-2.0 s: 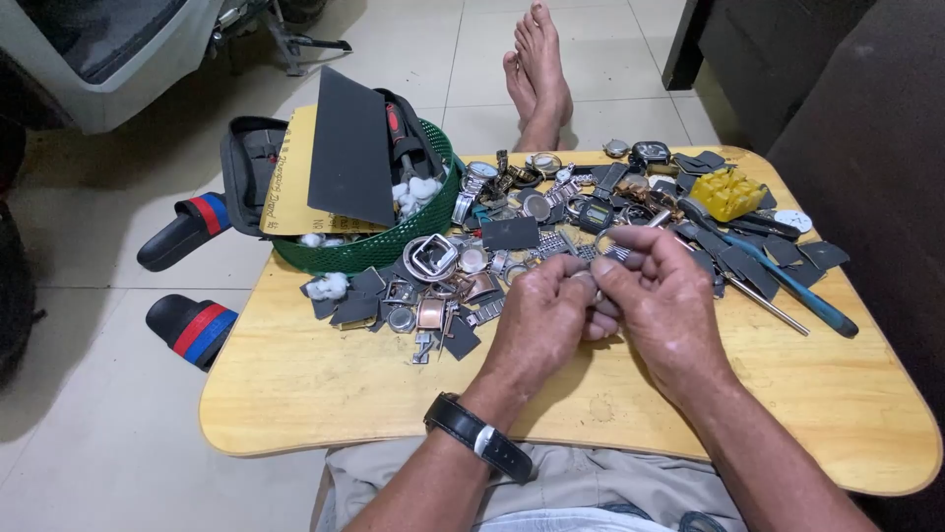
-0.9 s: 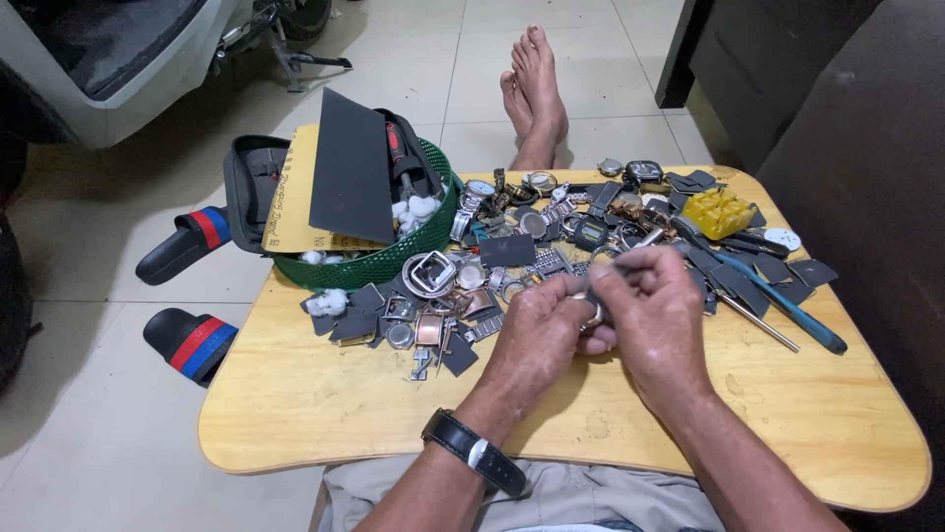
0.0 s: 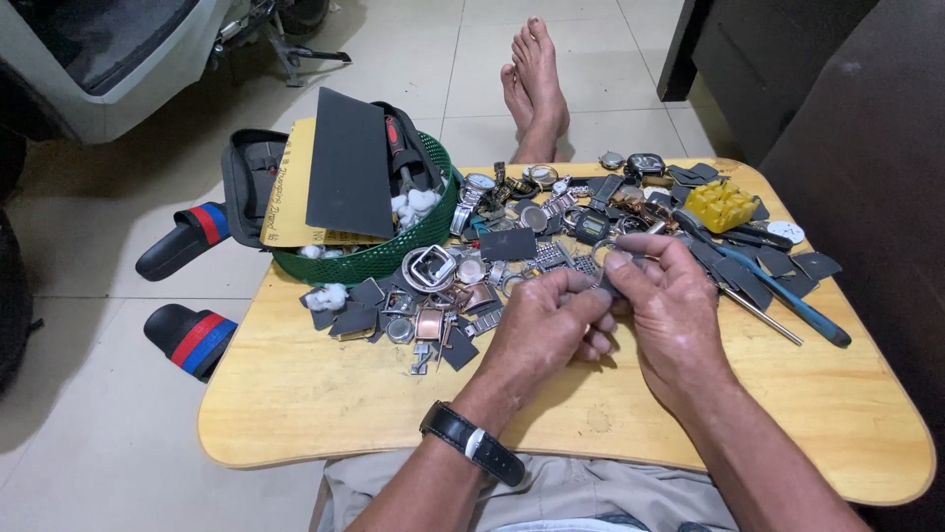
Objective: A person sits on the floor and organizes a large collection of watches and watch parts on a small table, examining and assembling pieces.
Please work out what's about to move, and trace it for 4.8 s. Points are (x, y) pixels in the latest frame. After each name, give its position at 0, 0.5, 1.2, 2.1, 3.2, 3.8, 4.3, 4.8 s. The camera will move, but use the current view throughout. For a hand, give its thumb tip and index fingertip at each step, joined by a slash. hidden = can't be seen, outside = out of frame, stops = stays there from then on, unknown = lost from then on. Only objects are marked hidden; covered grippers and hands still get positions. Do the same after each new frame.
small dark sandpaper piece: (610, 276) (595, 272) (611, 275) (594, 279) (597, 280) (588, 279) (602, 277) (590, 281)
left hand: (601, 301)/(604, 296) (584, 292)/(602, 301) (592, 303)/(617, 310) (579, 290)/(602, 293) stops
right hand: (614, 256)/(625, 239) (595, 258)/(604, 240) (617, 250)/(633, 242) (605, 267)/(614, 245) (603, 261)/(610, 242) (599, 262)/(603, 248) (608, 263)/(621, 243) (601, 270)/(619, 243)

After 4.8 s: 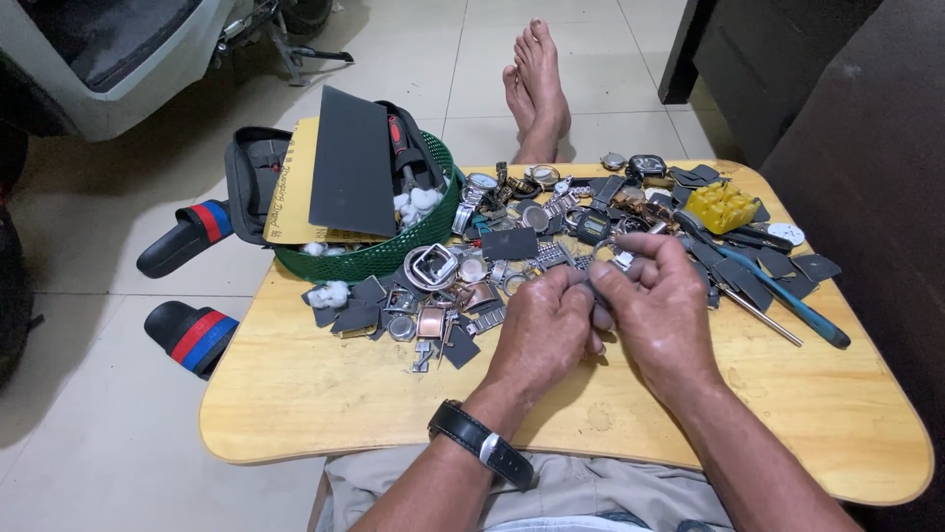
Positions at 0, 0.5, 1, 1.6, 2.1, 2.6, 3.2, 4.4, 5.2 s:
left hand: (582, 294)/(605, 299) (577, 290)/(599, 291) (582, 289)/(601, 292) (572, 282)/(593, 283) (572, 287)/(594, 288) (575, 286)/(596, 288) (577, 285)/(601, 286) (577, 293)/(597, 292) (590, 298)/(608, 302)
right hand: (603, 268)/(622, 242) (599, 262)/(613, 243) (601, 256)/(602, 242) (592, 266)/(599, 244) (593, 265)/(610, 245) (580, 266)/(580, 254) (597, 260)/(597, 249) (602, 262)/(613, 242) (615, 252)/(628, 240)

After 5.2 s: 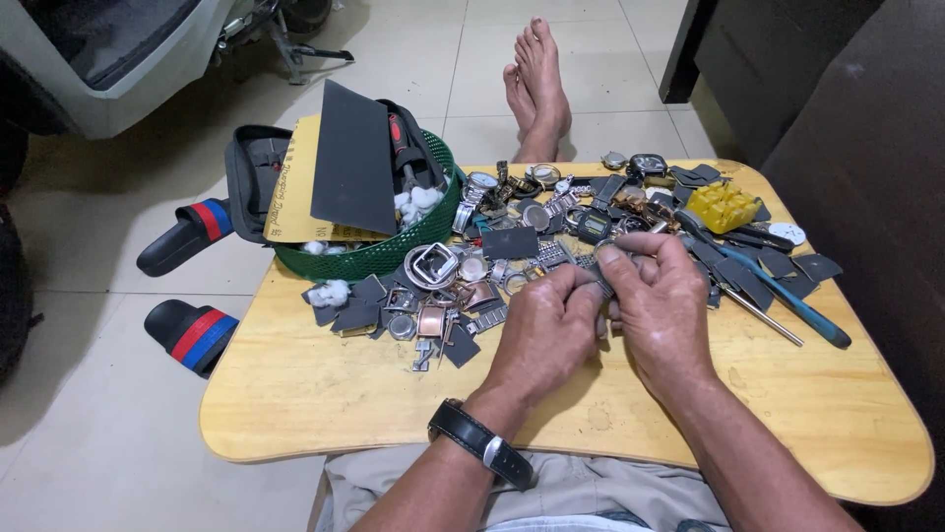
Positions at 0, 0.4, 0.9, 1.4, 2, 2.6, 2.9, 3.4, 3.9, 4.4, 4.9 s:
silver watch with metal link band: (602, 284) (602, 283) (586, 282) (591, 284) (590, 288) (598, 292) (588, 296) (577, 309) (585, 298) (583, 301) (590, 298)
small dark sandpaper piece: (601, 269) (601, 268) (583, 274) (589, 276) (587, 278) (604, 267) (601, 270) (582, 287) (604, 266) (591, 276) (603, 264)
left hand: (590, 297)/(608, 300) (591, 294)/(609, 298) (576, 283)/(598, 287) (577, 287)/(602, 282) (580, 291)/(603, 286) (598, 305)/(621, 293) (597, 310)/(612, 287) (597, 297)/(605, 276) (579, 309)/(593, 273) (575, 311)/(599, 274) (577, 308)/(601, 276)
right hand: (615, 251)/(628, 239) (610, 250)/(630, 237) (587, 264)/(591, 251) (598, 260)/(619, 238) (592, 261)/(618, 239) (618, 250)/(632, 236) (612, 250)/(626, 239) (581, 269)/(608, 239) (617, 252)/(624, 237) (599, 259)/(622, 237) (614, 246)/(627, 239)

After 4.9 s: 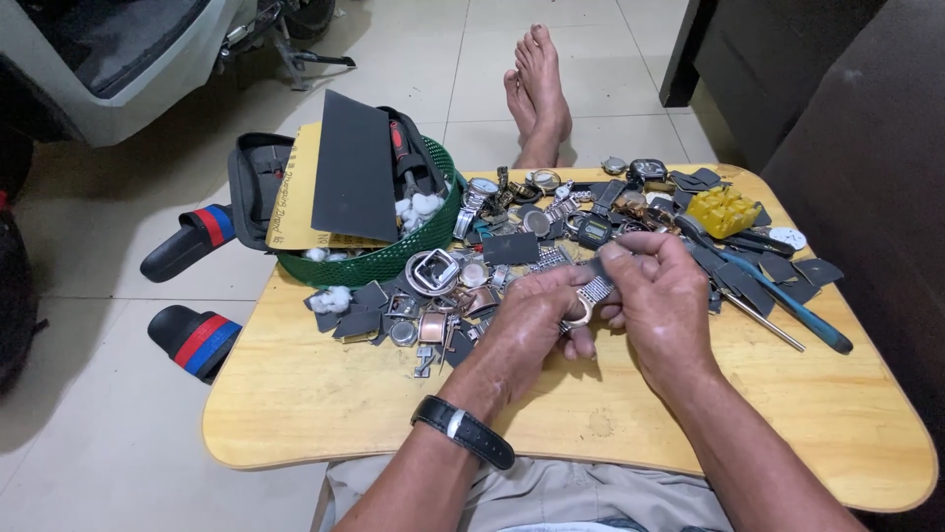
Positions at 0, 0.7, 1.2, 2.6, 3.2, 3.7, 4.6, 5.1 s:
small dark sandpaper piece: (600, 266) (603, 263) (581, 286) (580, 281) (589, 268) (600, 262) stops
left hand: (573, 310)/(597, 277) (572, 304)/(591, 269) (569, 303)/(590, 270) (568, 282)/(585, 274) (583, 291)/(591, 275) (586, 293)/(600, 278) (592, 305)/(604, 284) (592, 300)/(602, 281)
right hand: (610, 248)/(622, 240) (612, 246)/(629, 245) (584, 262)/(627, 239) (575, 263)/(603, 239) (580, 257)/(622, 227) (602, 247)/(625, 232) (610, 254)/(625, 237) (607, 252)/(628, 227)

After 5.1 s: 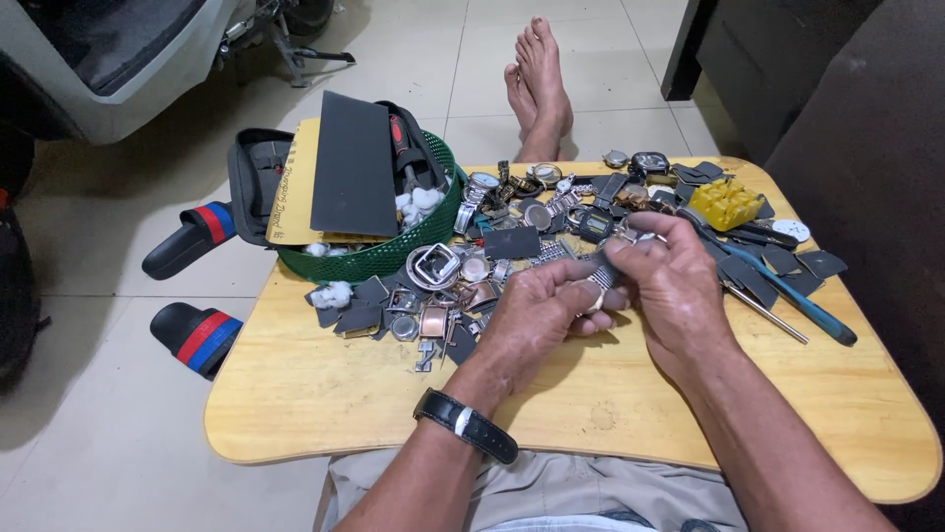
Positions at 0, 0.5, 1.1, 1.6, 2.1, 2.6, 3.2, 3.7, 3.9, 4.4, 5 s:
silver watch with metal link band: (596, 287) (580, 297) (594, 283) (606, 281) (593, 288) (588, 289) (586, 290) (578, 288) (586, 293) (600, 292) (598, 287)
small dark sandpaper piece: (607, 260) (585, 277) (609, 253) (621, 254) (604, 260) (598, 262) (589, 261) (592, 261) (609, 256) stops
left hand: (596, 292)/(605, 274) (589, 281)/(599, 270) (592, 289)/(606, 266) (597, 287)/(607, 273) (590, 290)/(608, 279) (591, 290)/(607, 277) (595, 299)/(605, 283) (594, 298)/(598, 279) (592, 305)/(600, 281) (583, 310)/(591, 258) (592, 301)/(595, 271)
right hand: (611, 244)/(632, 219) (576, 262)/(605, 225) (618, 239)/(634, 224) (625, 240)/(640, 221) (609, 249)/(624, 231) (599, 251)/(622, 230) (592, 251)/(617, 234) (595, 263)/(619, 240) (602, 258)/(621, 237) (612, 249)/(636, 228) (618, 246)/(643, 224)

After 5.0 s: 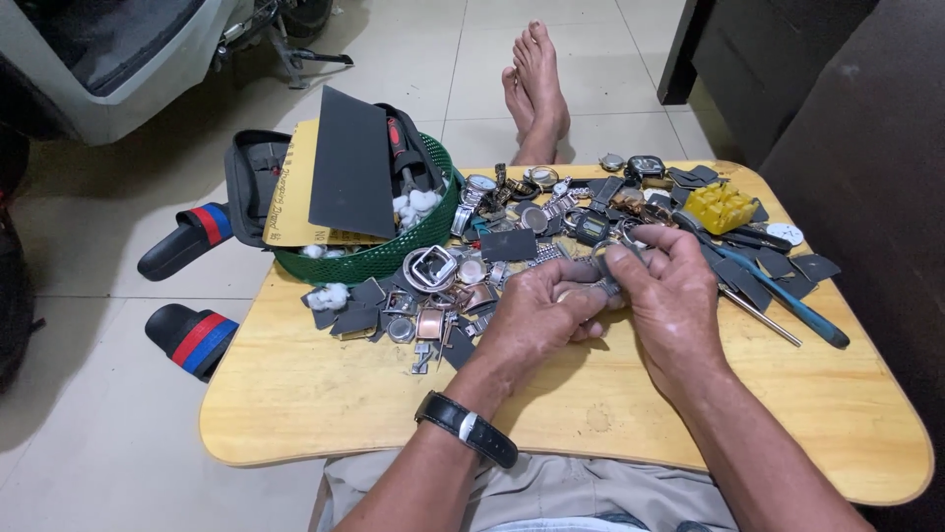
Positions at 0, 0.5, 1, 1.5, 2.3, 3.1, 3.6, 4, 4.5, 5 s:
small dark sandpaper piece: (605, 266) (604, 275) (605, 268) (605, 270) (588, 281) (606, 269) (595, 277) (601, 267) (596, 274) (602, 266)
left hand: (591, 305)/(594, 275) (591, 301)/(598, 286) (596, 304)/(606, 291) (596, 308)/(607, 292) (582, 297)/(598, 292) (591, 299)/(611, 292) stops
right hand: (616, 250)/(641, 228) (614, 262)/(633, 239) (617, 257)/(634, 237) (619, 256)/(635, 240) (589, 266)/(607, 237) (618, 252)/(635, 234) (607, 263)/(623, 242) (618, 251)/(631, 235) (611, 254)/(631, 234) (618, 245)/(635, 235)

